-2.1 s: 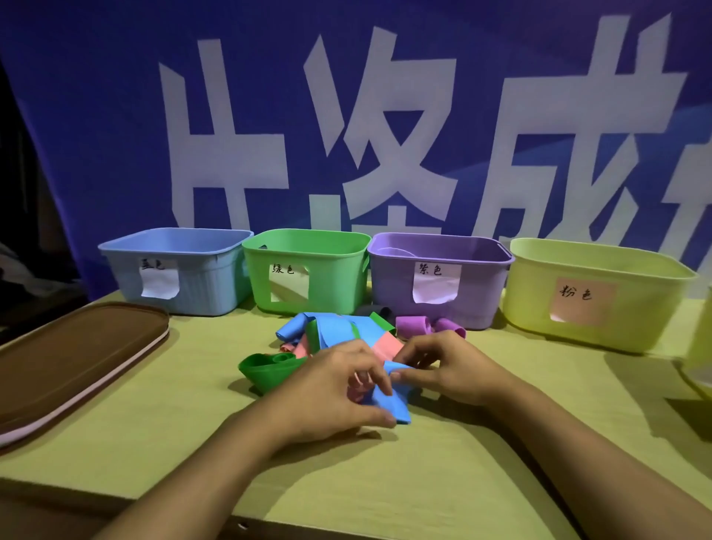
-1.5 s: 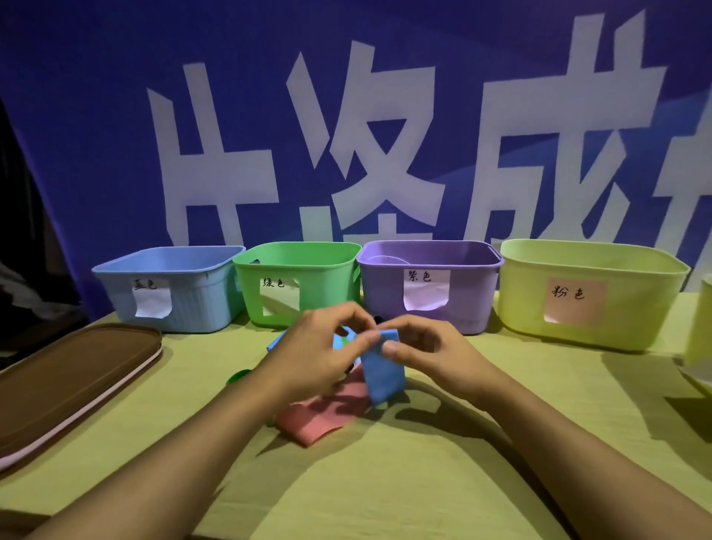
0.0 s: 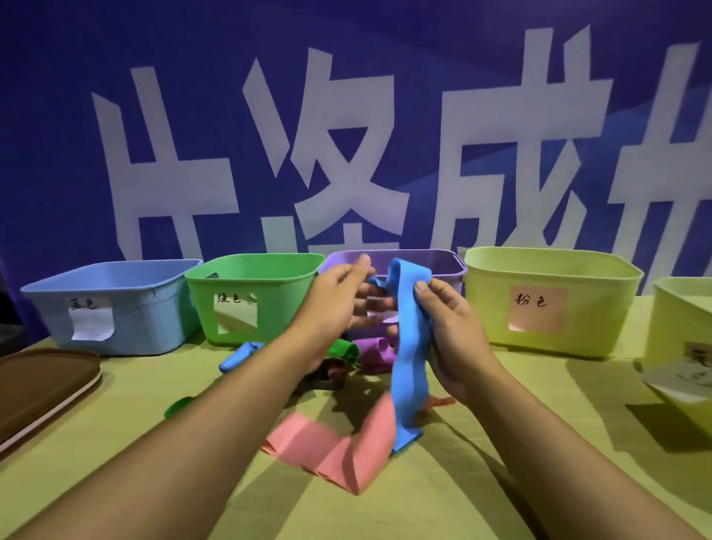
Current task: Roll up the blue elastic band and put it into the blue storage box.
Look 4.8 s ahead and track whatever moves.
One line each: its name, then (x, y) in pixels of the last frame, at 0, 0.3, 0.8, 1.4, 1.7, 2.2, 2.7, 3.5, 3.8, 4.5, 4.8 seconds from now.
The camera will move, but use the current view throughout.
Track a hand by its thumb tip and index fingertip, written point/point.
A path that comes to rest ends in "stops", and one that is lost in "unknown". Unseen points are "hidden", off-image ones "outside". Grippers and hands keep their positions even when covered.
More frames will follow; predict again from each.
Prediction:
blue elastic band: (411, 345) (395, 335) (389, 335) (386, 316) (369, 316) (369, 343) (358, 338) (376, 332) (370, 334) (386, 327) (393, 322)
left hand: (366, 257)/(378, 275) (392, 275)/(385, 271) (396, 269)/(403, 268) (379, 257)/(394, 261) (358, 231)/(372, 234) (365, 239)/(380, 242) (351, 229)/(362, 228) (385, 336)/(393, 308) (387, 300)/(392, 290) (411, 298)/(410, 287) (405, 272)/(409, 271)
right hand: (413, 284)/(401, 285) (412, 281)/(397, 267) (387, 299)/(376, 274) (373, 316)/(402, 276) (369, 358)/(371, 363) (378, 419)/(366, 417) (376, 424)/(368, 435) (418, 279)/(369, 307) (425, 272)/(375, 296) (392, 298)/(387, 301) (405, 288)/(398, 296)

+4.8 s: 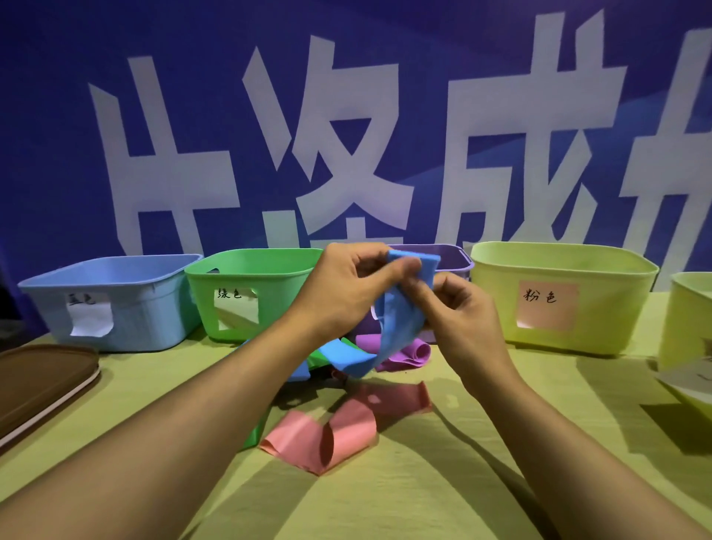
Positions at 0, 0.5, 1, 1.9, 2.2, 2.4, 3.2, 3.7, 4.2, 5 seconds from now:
blue elastic band: (398, 317) (378, 278) (381, 367) (379, 400) (378, 403) (379, 404) (379, 405) (381, 403) (383, 402) (389, 401)
left hand: (411, 265)/(415, 264) (379, 171)/(382, 169) (383, 237)/(386, 227) (390, 308)/(394, 291) (382, 316)/(383, 298) (386, 319)/(384, 300) (379, 311)/(381, 300) (383, 321)/(379, 296) (378, 306)/(382, 304) (377, 299)/(384, 305)
right hand: (410, 282)/(404, 291) (377, 334)/(371, 325) (380, 397)/(374, 399) (406, 296)/(395, 305) (395, 306)/(390, 308) (396, 310)/(392, 306) (395, 306)/(388, 310) (395, 308)/(390, 305) stops

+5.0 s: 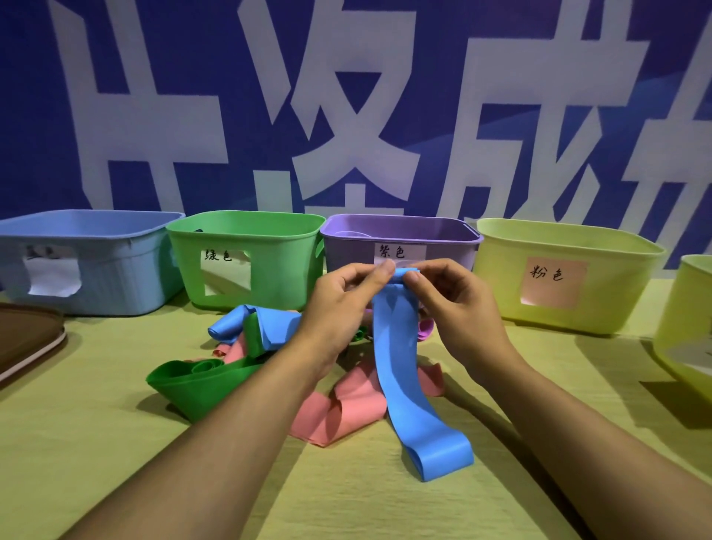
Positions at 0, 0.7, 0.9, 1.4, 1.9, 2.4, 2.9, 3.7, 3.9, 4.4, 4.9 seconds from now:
blue elastic band: (398, 373) (404, 373) (406, 373) (399, 356) (402, 357) (405, 351) (396, 344) (400, 322) (396, 321) (389, 316) (409, 315)
left hand: (390, 266)/(395, 273) (392, 290)/(394, 279) (394, 296)/(394, 279) (389, 267)/(395, 288) (398, 286)/(398, 286) (402, 290)/(398, 277) (393, 269)/(398, 293) (398, 294)/(395, 275) (396, 274)/(396, 275) (398, 265)/(401, 289) (402, 290)/(408, 291)
right hand: (410, 275)/(405, 273) (417, 265)/(401, 287) (411, 275)/(401, 286) (402, 286)/(398, 275) (421, 260)/(399, 291) (412, 271)/(404, 290) (405, 280)/(401, 282) (411, 275)/(402, 288) (408, 283)/(403, 285) (403, 284)/(400, 276) (424, 260)/(403, 296)

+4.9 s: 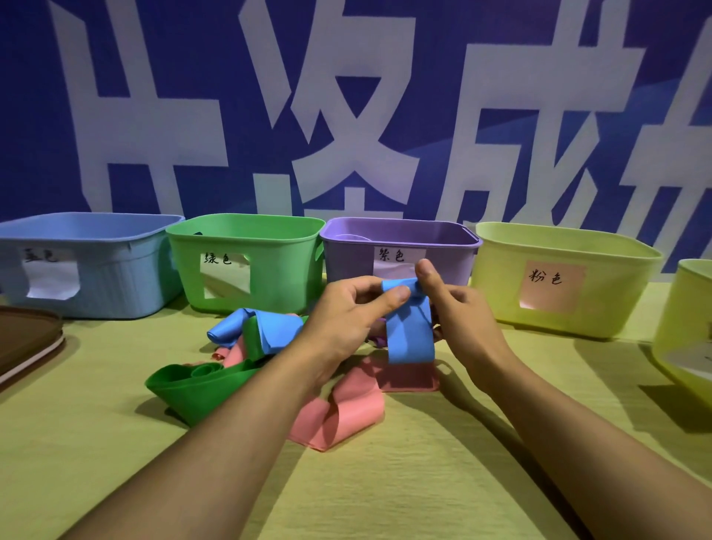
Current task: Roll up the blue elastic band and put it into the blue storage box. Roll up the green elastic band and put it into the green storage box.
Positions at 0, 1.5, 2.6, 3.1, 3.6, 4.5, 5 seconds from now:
blue elastic band: (408, 318) (406, 302) (409, 283) (399, 270) (387, 267) (134, 206) hidden
left hand: (402, 294)/(407, 295) (408, 293)/(409, 299) (391, 272)/(403, 305) (397, 260)/(389, 277) (385, 275)/(383, 270) (140, 199)/(126, 199) (150, 201)/(147, 204)
right hand: (424, 264)/(402, 300) (425, 262)/(403, 321) (403, 278)/(394, 301) (399, 278)/(384, 287) (395, 280)/(379, 286) (217, 318)/(236, 309) (231, 308)/(246, 300)

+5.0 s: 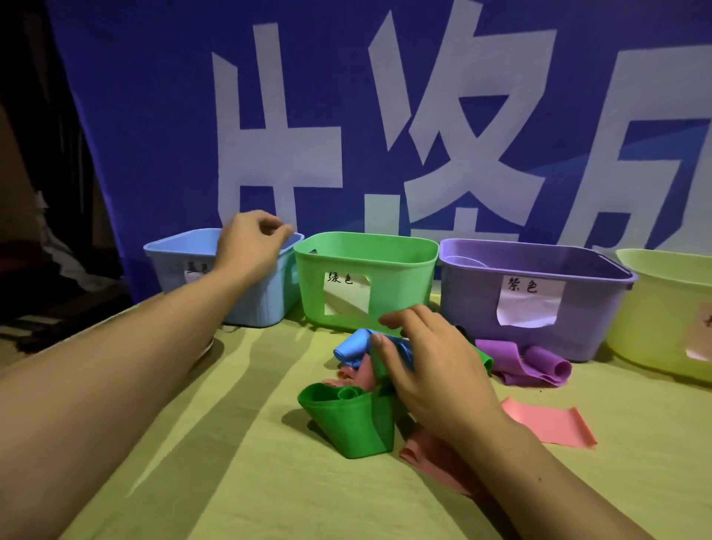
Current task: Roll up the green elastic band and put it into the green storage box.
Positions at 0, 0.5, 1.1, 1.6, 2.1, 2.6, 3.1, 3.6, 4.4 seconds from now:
green elastic band: (349, 418) (340, 423) (424, 328) (486, 276) (509, 326) (540, 321) (564, 318) (547, 248) (558, 292)
left hand: (289, 224)/(284, 226) (354, 274)/(360, 283) (391, 289)/(423, 305) (436, 258)/(439, 260) (503, 293)/(497, 283) (515, 299)/(522, 275) (567, 256)/(567, 249) (576, 124)/(575, 124) (548, 119)/(550, 122)
right hand: (374, 334)/(380, 325) (348, 416)/(348, 371) (450, 290)/(446, 283) (542, 282)/(520, 242) (537, 286)/(539, 280) (553, 281)/(540, 268) (581, 273)/(562, 260) (524, 309)/(515, 294) (562, 350)/(502, 351)

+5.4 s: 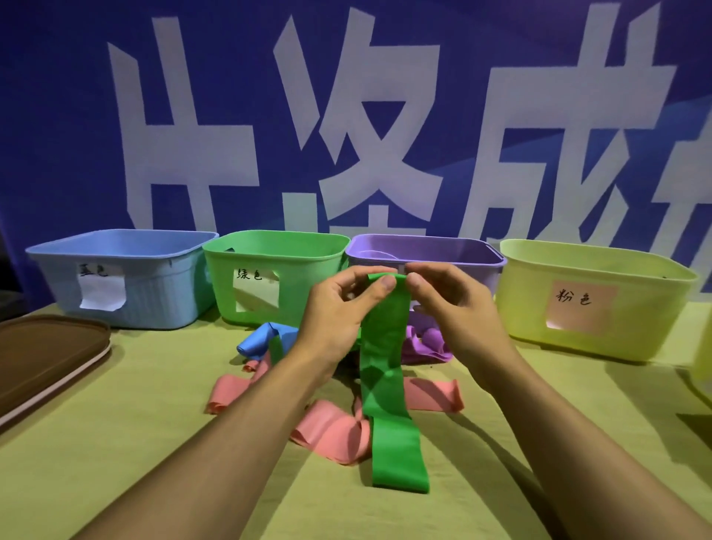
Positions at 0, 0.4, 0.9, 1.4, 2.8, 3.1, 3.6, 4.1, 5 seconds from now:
green elastic band: (385, 381) (387, 384) (386, 383) (388, 384) (390, 386) stops
left hand: (390, 282)/(394, 272) (388, 294)/(389, 277) (381, 292)/(384, 279) (380, 294)/(385, 279) (390, 298)/(391, 285) (396, 305)/(392, 286) (388, 309)/(389, 285) (391, 298)/(393, 290) (396, 312)/(395, 295)
right hand: (411, 278)/(405, 270) (411, 285)/(405, 280) (407, 284)/(402, 278) (409, 285)/(405, 278) (409, 282)/(399, 295) (407, 286)/(403, 290) (403, 294)/(402, 289) (403, 301)/(403, 288) (400, 287)/(398, 313)

